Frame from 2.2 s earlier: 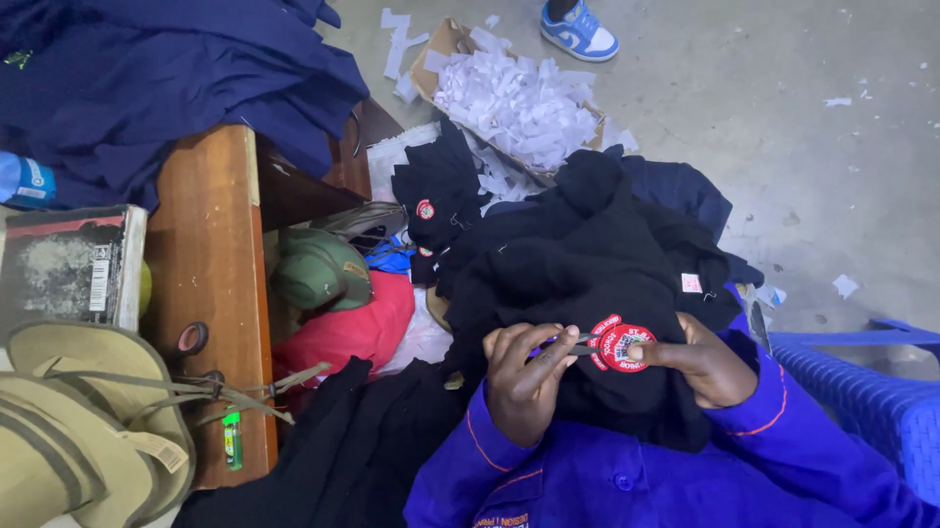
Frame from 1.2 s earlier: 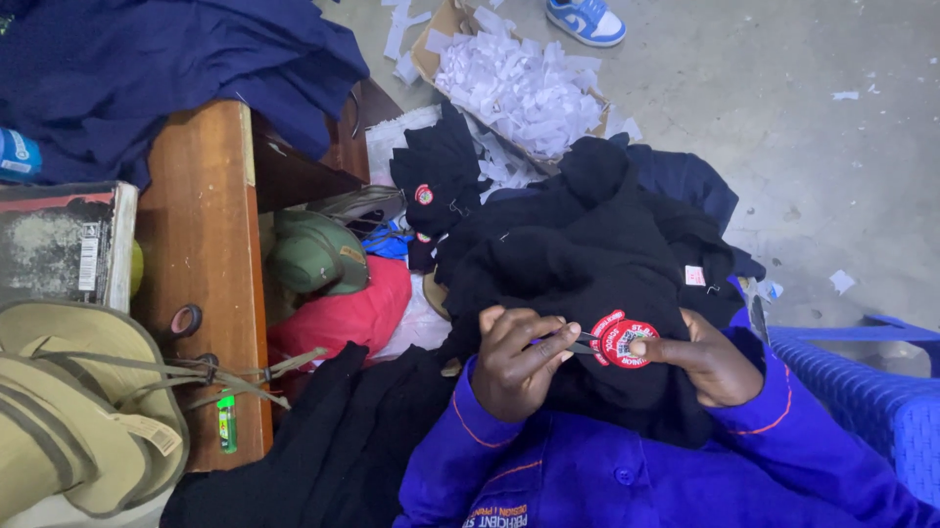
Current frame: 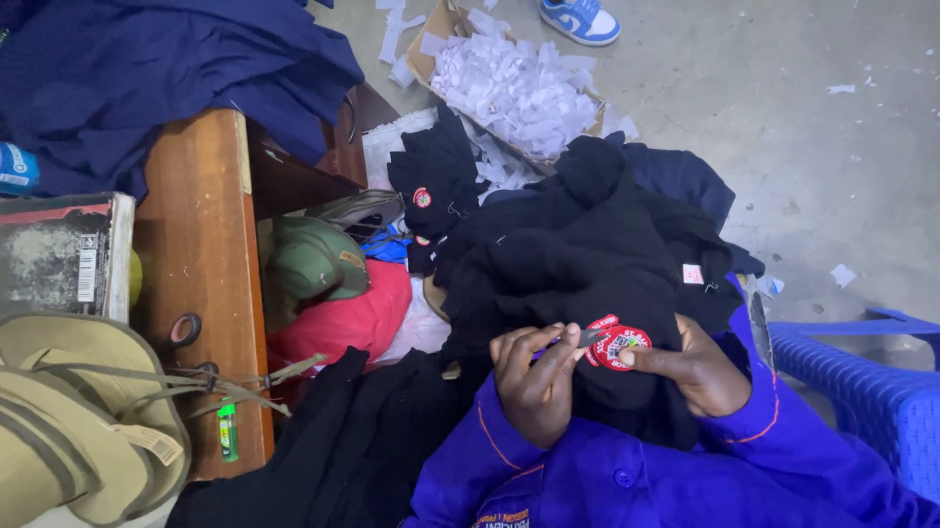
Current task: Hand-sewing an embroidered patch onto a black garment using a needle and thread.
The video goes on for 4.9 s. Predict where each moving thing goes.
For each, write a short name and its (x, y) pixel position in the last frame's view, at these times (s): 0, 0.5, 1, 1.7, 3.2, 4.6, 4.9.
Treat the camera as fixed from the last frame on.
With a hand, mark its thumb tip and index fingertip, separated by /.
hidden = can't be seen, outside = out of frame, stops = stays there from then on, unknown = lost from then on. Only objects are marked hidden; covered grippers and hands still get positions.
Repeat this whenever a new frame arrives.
right hand: (618, 355)/(611, 329) (615, 356)/(603, 333) (615, 358)/(607, 329) (640, 321)/(617, 308) (631, 332)/(620, 318) stops

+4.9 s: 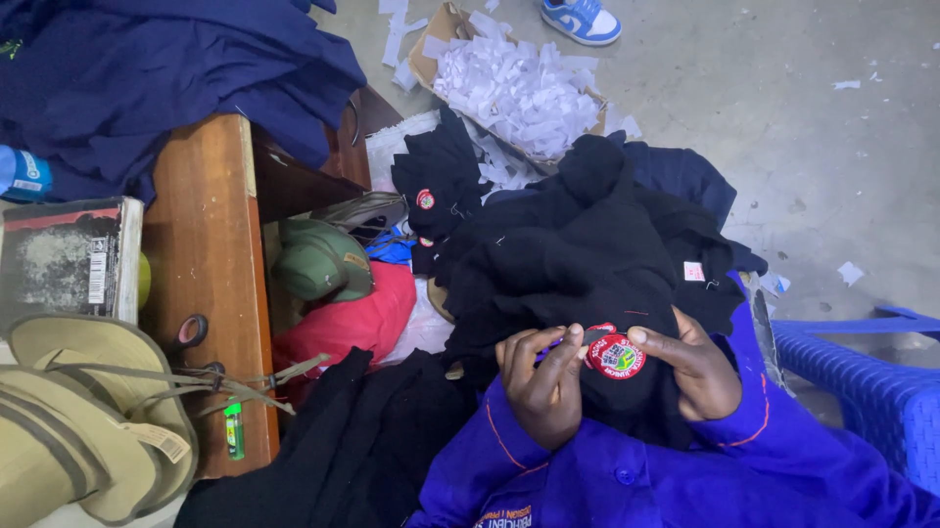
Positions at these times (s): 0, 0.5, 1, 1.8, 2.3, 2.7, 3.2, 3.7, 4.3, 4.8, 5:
purple-handled thread snips: (576, 342) (578, 345) (582, 345) (596, 356) (600, 359) (608, 363) (597, 351) (593, 352) (577, 336) (581, 333) (581, 346)
left hand: (582, 336)/(580, 332) (587, 342)/(580, 332) (587, 344)/(579, 326) (599, 365)/(597, 339) (604, 368)/(595, 345) (609, 368)/(606, 348) (597, 357)/(586, 342) (596, 357)/(589, 335) (579, 344)/(590, 336) (586, 339)/(592, 333) (592, 343)/(603, 335)
right hand: (631, 333)/(620, 311) (630, 336)/(628, 331) (650, 322)/(624, 313) (640, 315)/(653, 285) (632, 317)/(629, 308) (640, 317)/(649, 292) (634, 321)/(635, 293) (641, 317)/(633, 288) (628, 316)/(623, 303) stops

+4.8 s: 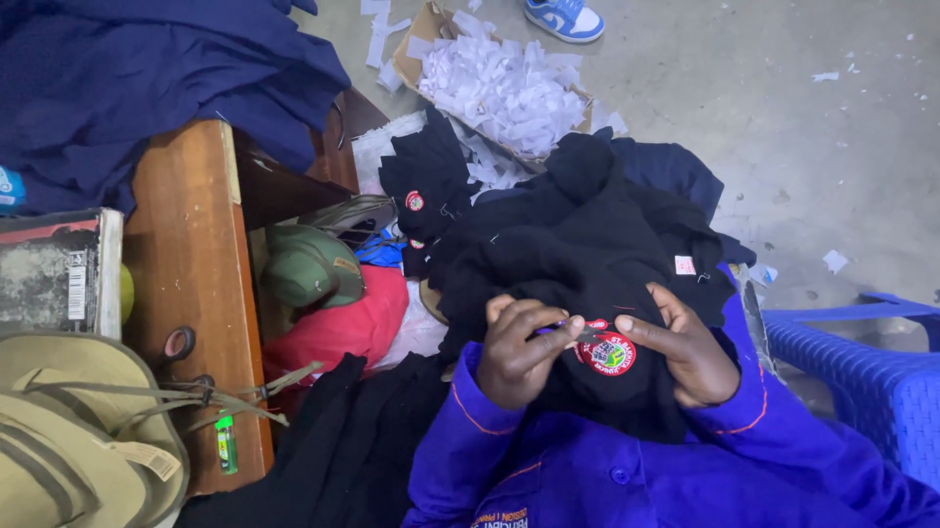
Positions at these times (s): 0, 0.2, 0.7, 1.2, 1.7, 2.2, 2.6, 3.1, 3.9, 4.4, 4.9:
purple-handled thread snips: (571, 330) (572, 343) (556, 346) (567, 364) (569, 365) (570, 367) (581, 360) (577, 360) (583, 368) (590, 372) (579, 368)
left hand: (576, 335)/(582, 329) (582, 339)/(593, 331) (567, 343)/(559, 318) (567, 370)/(567, 343) (575, 374)/(575, 346) (578, 373)/(575, 343) (578, 366)/(581, 350) (579, 366)/(574, 348) (588, 376)/(578, 350) (593, 384)/(587, 355) (586, 378)/(578, 350)
right hand: (615, 317)/(617, 303) (616, 314)/(614, 299) (617, 359)/(606, 298) (624, 324)/(599, 307) (627, 322)/(605, 311) (620, 323)/(600, 313) (620, 316)/(600, 310) (623, 316)/(600, 304) (624, 364)/(618, 317) (625, 318)/(613, 307) (620, 322)/(606, 306)

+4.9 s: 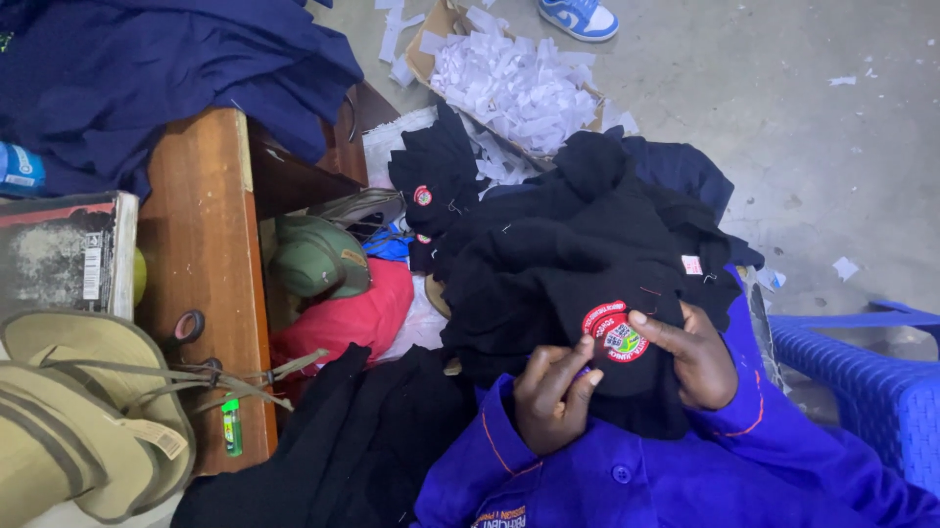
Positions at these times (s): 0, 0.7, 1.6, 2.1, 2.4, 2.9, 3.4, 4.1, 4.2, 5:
left hand: (594, 372)/(587, 344) (599, 377)/(598, 348) (598, 377)/(593, 348) (603, 372)/(601, 349) (595, 367)/(598, 349) (598, 367)/(594, 343) (583, 358)/(595, 339) (586, 349)/(599, 345) (584, 349)/(599, 345) (590, 353)/(599, 338)
right hand: (630, 318)/(616, 302) (634, 313)/(620, 302) (633, 312)/(610, 298) (632, 311)/(612, 300) (635, 310)/(616, 297) (636, 313)/(613, 300) (638, 333)/(620, 303) (629, 309)/(621, 313) stops

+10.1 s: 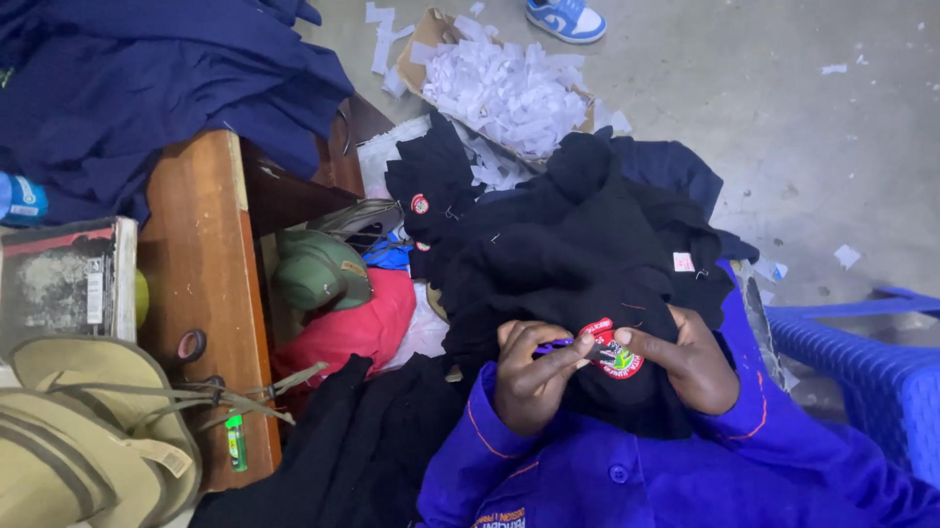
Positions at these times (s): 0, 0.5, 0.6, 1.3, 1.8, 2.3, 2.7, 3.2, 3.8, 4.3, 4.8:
purple-handled thread snips: (576, 349) (575, 348) (577, 352) (585, 358) (586, 356) (583, 353) (586, 358) stops
left hand: (586, 351)/(589, 337) (586, 350)/(587, 337) (585, 357)/(586, 341) (586, 364)/(596, 343) (596, 356)/(603, 346) (590, 356)/(592, 339) (586, 364)/(589, 345) (590, 359)/(599, 344) (597, 376)/(596, 345) stops
right hand: (616, 336)/(610, 330) (618, 330)/(608, 325) (627, 319)/(608, 313) (627, 311)/(617, 314) (626, 313)/(621, 319) (623, 319)/(623, 322) (626, 319)/(623, 318) (626, 322)/(631, 328) (625, 318)/(622, 317) (620, 323)/(631, 333) (622, 322)/(619, 322)

